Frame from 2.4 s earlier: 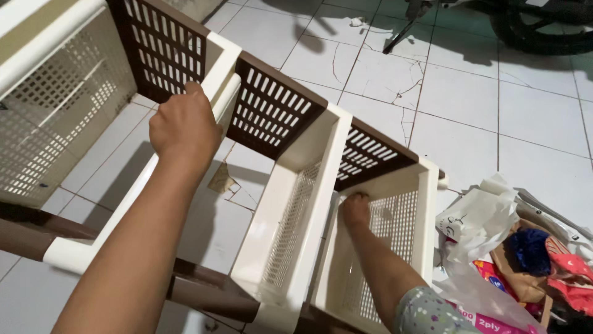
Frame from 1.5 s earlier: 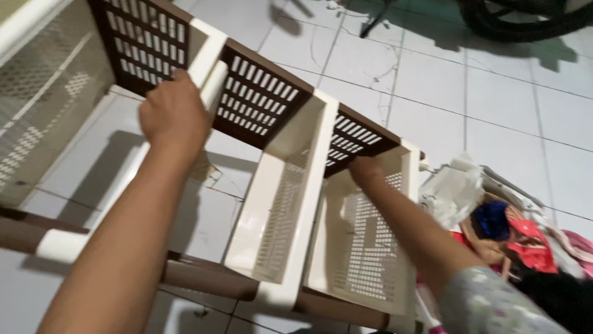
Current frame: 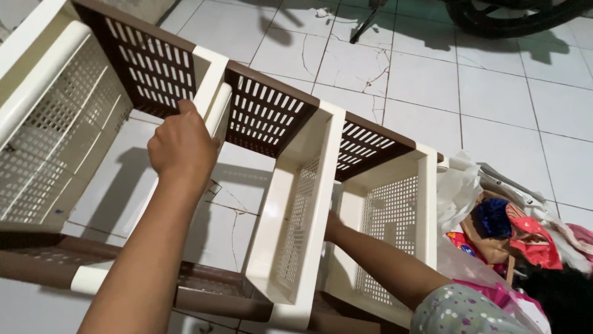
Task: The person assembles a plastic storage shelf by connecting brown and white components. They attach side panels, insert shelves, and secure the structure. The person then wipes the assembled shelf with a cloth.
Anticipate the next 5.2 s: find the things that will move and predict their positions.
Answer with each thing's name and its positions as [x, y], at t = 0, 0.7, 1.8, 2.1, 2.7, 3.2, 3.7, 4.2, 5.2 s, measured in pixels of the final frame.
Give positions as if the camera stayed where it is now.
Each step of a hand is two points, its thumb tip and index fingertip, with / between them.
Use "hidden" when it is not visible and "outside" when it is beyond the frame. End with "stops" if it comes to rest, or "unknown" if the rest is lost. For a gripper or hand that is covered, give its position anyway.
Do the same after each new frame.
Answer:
brown and white plastic shelf rack: [218, 190] [215, 191] [214, 126] [232, 118] [219, 150] [221, 148] [225, 167] [214, 170] [213, 184]
small white wiping cloth: hidden [330, 188] [344, 158] [340, 170] [306, 219] [308, 217] [347, 200] [298, 223] hidden
left hand: [216, 142]/[187, 121] [200, 149]/[167, 134] [190, 19]/[181, 4] [221, 23]/[219, 8] [234, 67]/[239, 51] [144, 147]/[91, 119] [157, 131]/[127, 117] [161, 140]/[124, 120] [150, 147]/[112, 129]
right hand: [320, 222]/[319, 221] [331, 168]/[324, 179] [336, 128]/[332, 140] [328, 138]/[323, 147] [299, 189]/[294, 190] [301, 189]/[296, 187] [356, 188]/[347, 186] [315, 223]/[312, 206] [328, 206]/[323, 192]

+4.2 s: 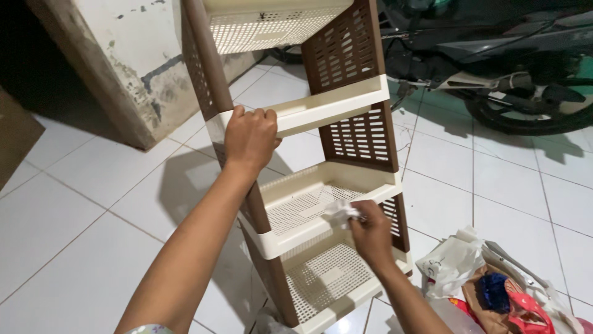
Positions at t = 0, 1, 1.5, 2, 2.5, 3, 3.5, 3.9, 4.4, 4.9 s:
small white wiping cloth: [340, 214] hidden hidden hidden [397, 197] [372, 205] [373, 202] [281, 241] [253, 252] [254, 216]
left hand: [277, 141]/[268, 125] [271, 143]/[262, 128] [272, 144]/[262, 129] [285, 143]/[261, 123] [224, 103]/[195, 66] [223, 110]/[188, 75] [221, 107]/[186, 70] [218, 101]/[184, 67] [216, 104]/[185, 68] [217, 104]/[189, 66]
right hand: [352, 216]/[351, 205] [361, 211]/[358, 202] [378, 207]/[369, 196] [389, 209]/[374, 198] [392, 221]/[378, 200] [379, 198]/[380, 198] [381, 211]/[382, 211] [298, 240]/[286, 234] [266, 245]/[254, 243] [249, 222]/[246, 218]

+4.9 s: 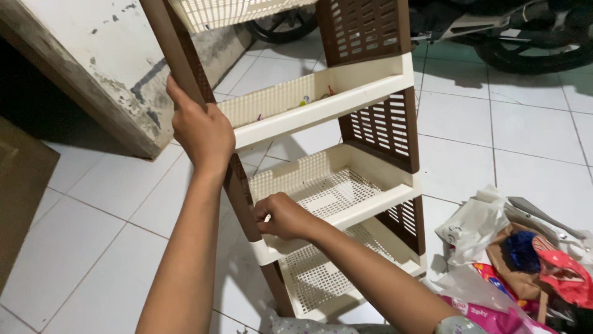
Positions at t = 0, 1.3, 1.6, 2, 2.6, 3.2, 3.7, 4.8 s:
brown and white plastic shelf rack: [315, 153] [311, 150] [310, 151] [314, 150] [309, 154] [316, 158] [314, 162] [290, 155]
small white wiping cloth: [266, 219] hidden hidden hidden [295, 144] [389, 164] [398, 189] hidden
left hand: [204, 108]/[165, 71] [204, 109]/[166, 72] [214, 109]/[175, 75] [212, 111]/[174, 75] [203, 101]/[163, 68] [216, 106]/[180, 76] [218, 105]/[177, 73] [245, 9]/[240, 4]
right hand: [262, 225]/[257, 222] [247, 194]/[255, 192] [249, 171]/[259, 161] [251, 171]/[263, 169] [293, 156]/[295, 156] [407, 175]/[396, 169] [416, 195]/[401, 184] [271, 232]/[281, 217]

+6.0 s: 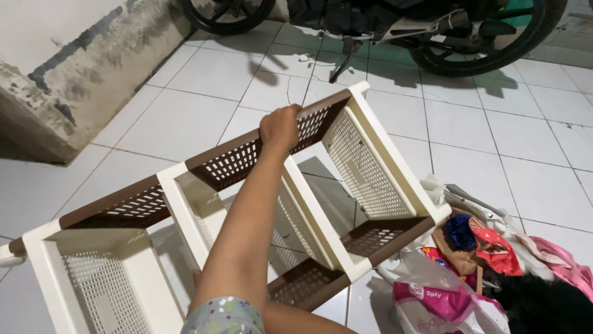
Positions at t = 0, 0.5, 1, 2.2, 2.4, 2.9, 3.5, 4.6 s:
brown and white plastic shelf rack: [241, 227] [250, 234] [249, 241] [249, 240] [254, 238] [252, 241] [253, 241] [252, 236]
small white wiping cloth: hidden hidden hidden [256, 205] [258, 195] [220, 201] [223, 192] [227, 181]
left hand: [287, 120]/[300, 109] [296, 137]/[306, 129] [287, 149]/[284, 132] [197, 174]/[196, 173] [199, 178]/[200, 176] [193, 178]/[195, 175] [201, 179]/[200, 176] [205, 178]/[198, 174]
right hand: [193, 294]/[207, 283] [193, 271]/[205, 267] [191, 262]/[203, 263] [257, 209]/[252, 210] [259, 202]/[261, 195] [224, 203]/[218, 199] [223, 194]/[221, 189] [217, 178]/[220, 177]

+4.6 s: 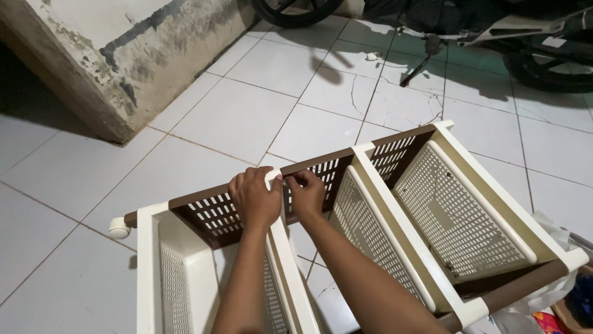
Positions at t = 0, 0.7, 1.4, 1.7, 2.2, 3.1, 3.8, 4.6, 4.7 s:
brown and white plastic shelf rack: [329, 255] [324, 255] [319, 250] [320, 250] [317, 253] [326, 249] [331, 253] stops
small white wiping cloth: [298, 181] [289, 180] hidden hidden hidden [289, 180] [290, 191] [318, 200] [319, 194]
right hand: [288, 177]/[291, 175] [297, 174]/[298, 174] [338, 177]/[341, 182] [345, 179]/[351, 177] [350, 208]/[355, 213] [293, 177]/[298, 168] [293, 191]/[292, 185] [315, 203]/[317, 201] [318, 194]/[321, 192]

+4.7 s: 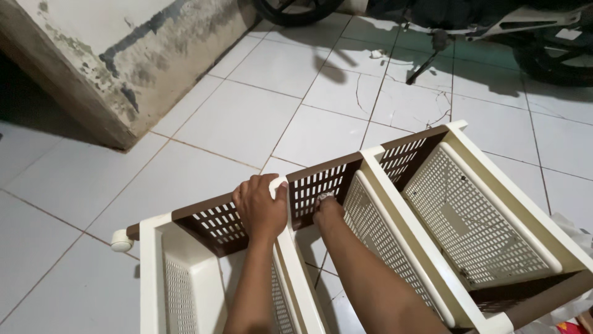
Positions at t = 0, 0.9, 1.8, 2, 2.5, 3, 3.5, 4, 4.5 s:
small white wiping cloth: [324, 197] [336, 187] [334, 210] [333, 215] [316, 221] [299, 226] [334, 215] [322, 208] [318, 178]
right hand: [324, 197]/[326, 195] [341, 192]/[335, 190] [324, 207]/[324, 206] [328, 219]/[330, 214] [318, 220]/[316, 216] [299, 223]/[300, 223] [329, 212]/[330, 213] [329, 204]/[325, 208] [318, 175]/[317, 172]

